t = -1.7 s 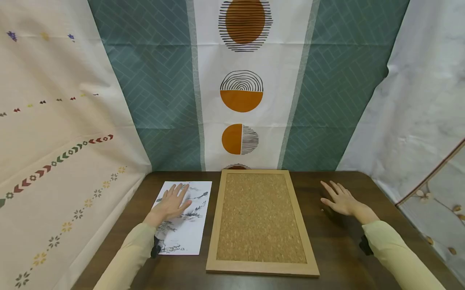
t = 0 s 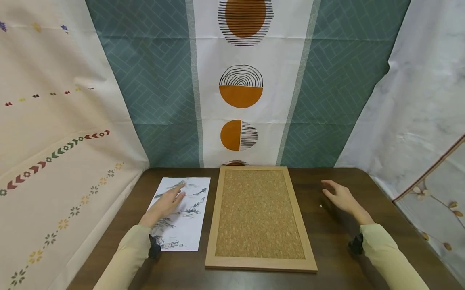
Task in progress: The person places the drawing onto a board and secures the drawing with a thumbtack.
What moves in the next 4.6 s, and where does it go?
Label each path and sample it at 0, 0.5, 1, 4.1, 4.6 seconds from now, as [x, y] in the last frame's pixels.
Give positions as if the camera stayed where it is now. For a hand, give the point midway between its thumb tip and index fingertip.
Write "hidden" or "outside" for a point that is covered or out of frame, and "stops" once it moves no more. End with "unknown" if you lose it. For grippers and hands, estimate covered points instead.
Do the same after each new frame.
small metal thumbtack: [320, 205] [320, 205] [320, 205] [316, 197] [315, 194]
left hand: [182, 190] [177, 190] [170, 195] unknown
right hand: [322, 186] [321, 191] [319, 199] [315, 197] [314, 193]

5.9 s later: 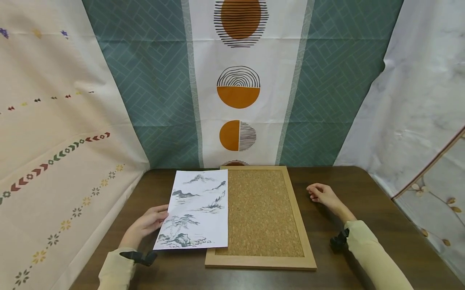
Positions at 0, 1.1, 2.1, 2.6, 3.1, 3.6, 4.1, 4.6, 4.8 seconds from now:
ink landscape drawing on white paper: [198, 207] [217, 206] [237, 205] [244, 207] [249, 208] [252, 208] [255, 210] stops
small metal thumbtack: [307, 188] [298, 185] [293, 179] [291, 178] [289, 177] [284, 177] [278, 177] [273, 177] [271, 177]
left hand: [168, 210] [188, 206] [207, 204] [213, 204] [219, 205] [222, 206] [225, 206] [227, 208] [227, 210]
right hand: [306, 188] [297, 185] [291, 178] [290, 178] [286, 177] [281, 178] [276, 178] [271, 177] [269, 178]

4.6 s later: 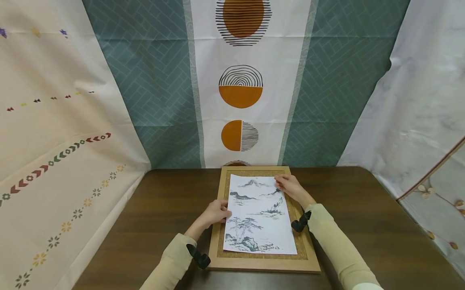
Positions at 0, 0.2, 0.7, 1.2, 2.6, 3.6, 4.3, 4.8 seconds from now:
small metal thumbtack: [275, 178] [273, 178] [271, 179] [267, 179] [256, 178] stops
right hand: [273, 178] [271, 179] [269, 179] [265, 178] [255, 177] stops

